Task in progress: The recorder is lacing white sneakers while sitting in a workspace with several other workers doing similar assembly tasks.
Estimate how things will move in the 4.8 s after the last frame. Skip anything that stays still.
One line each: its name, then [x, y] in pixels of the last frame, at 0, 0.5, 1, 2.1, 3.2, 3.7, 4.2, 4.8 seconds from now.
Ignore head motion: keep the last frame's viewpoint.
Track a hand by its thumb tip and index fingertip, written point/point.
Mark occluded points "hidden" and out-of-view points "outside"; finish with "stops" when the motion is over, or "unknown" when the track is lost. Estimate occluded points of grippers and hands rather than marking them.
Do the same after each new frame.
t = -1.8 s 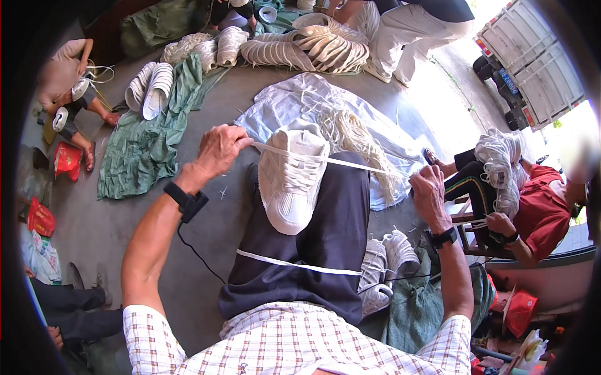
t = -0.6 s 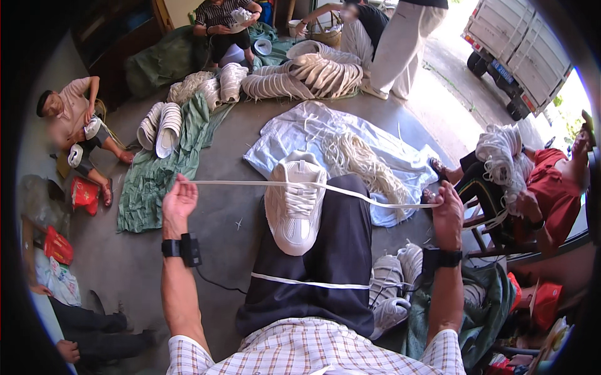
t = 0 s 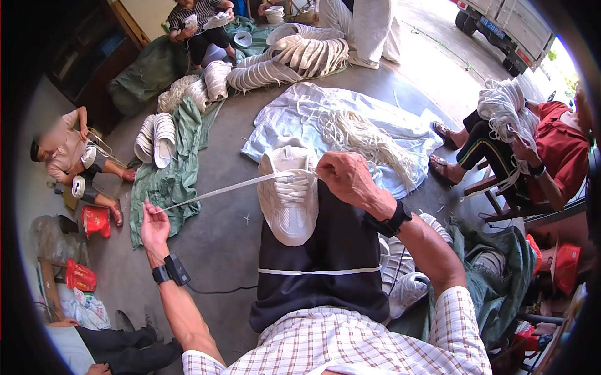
left hand: [143, 207]/[146, 202] [204, 175]/[206, 170] [258, 173]/[262, 179] [269, 176]/[272, 162] [271, 149]/[266, 157] [271, 149]/[267, 160] [272, 156]/[271, 159] [251, 176]/[254, 169]
right hand: [322, 169]/[322, 168] [319, 171]/[324, 171] [314, 169]/[320, 168] [313, 172]/[308, 163] [292, 159]/[285, 158] [328, 137]/[328, 135] [388, 119]/[387, 124] [386, 119]/[384, 127]

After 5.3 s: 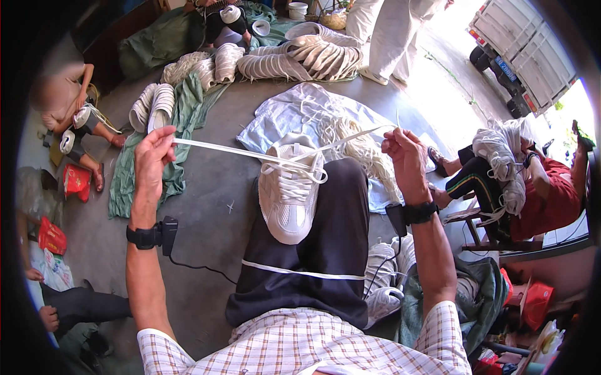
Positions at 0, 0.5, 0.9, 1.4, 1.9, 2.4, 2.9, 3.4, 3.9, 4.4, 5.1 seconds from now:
left hand: [172, 137]/[177, 131] [192, 145]/[195, 144] [219, 156]/[230, 155] [196, 144]/[207, 143] [215, 144]/[219, 145] [226, 140]/[228, 144] [254, 155]/[256, 156] [267, 164]/[266, 169] [273, 157]/[269, 159] [259, 149]/[262, 149] [265, 161]/[268, 160]
right hand: [399, 129]/[392, 132] [418, 126]/[409, 132] [387, 139]/[380, 138] [344, 159]/[342, 160] [325, 172]/[328, 171] [329, 169]/[329, 171] [317, 164]/[325, 165] [297, 154]/[295, 155] [291, 157]/[286, 157] [328, 140]/[325, 137] [320, 163]/[313, 154]

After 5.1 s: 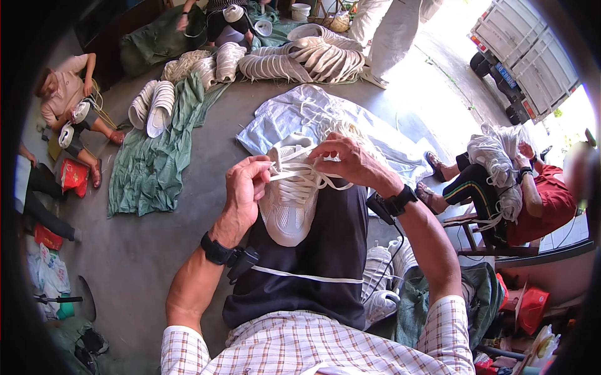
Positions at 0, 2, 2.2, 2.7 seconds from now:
white sneaker: [290, 192] [289, 192] [285, 185] [262, 66]
white shoelace: [300, 172] [294, 176] [292, 177] [273, 37]
left hand: [264, 163]/[267, 162] [259, 161]/[266, 164] [250, 152]/[268, 151] [195, 18]/[215, 11]
right hand: [320, 166]/[312, 156] [315, 149]/[322, 163] [333, 144]/[323, 150] [338, 152]/[336, 141]

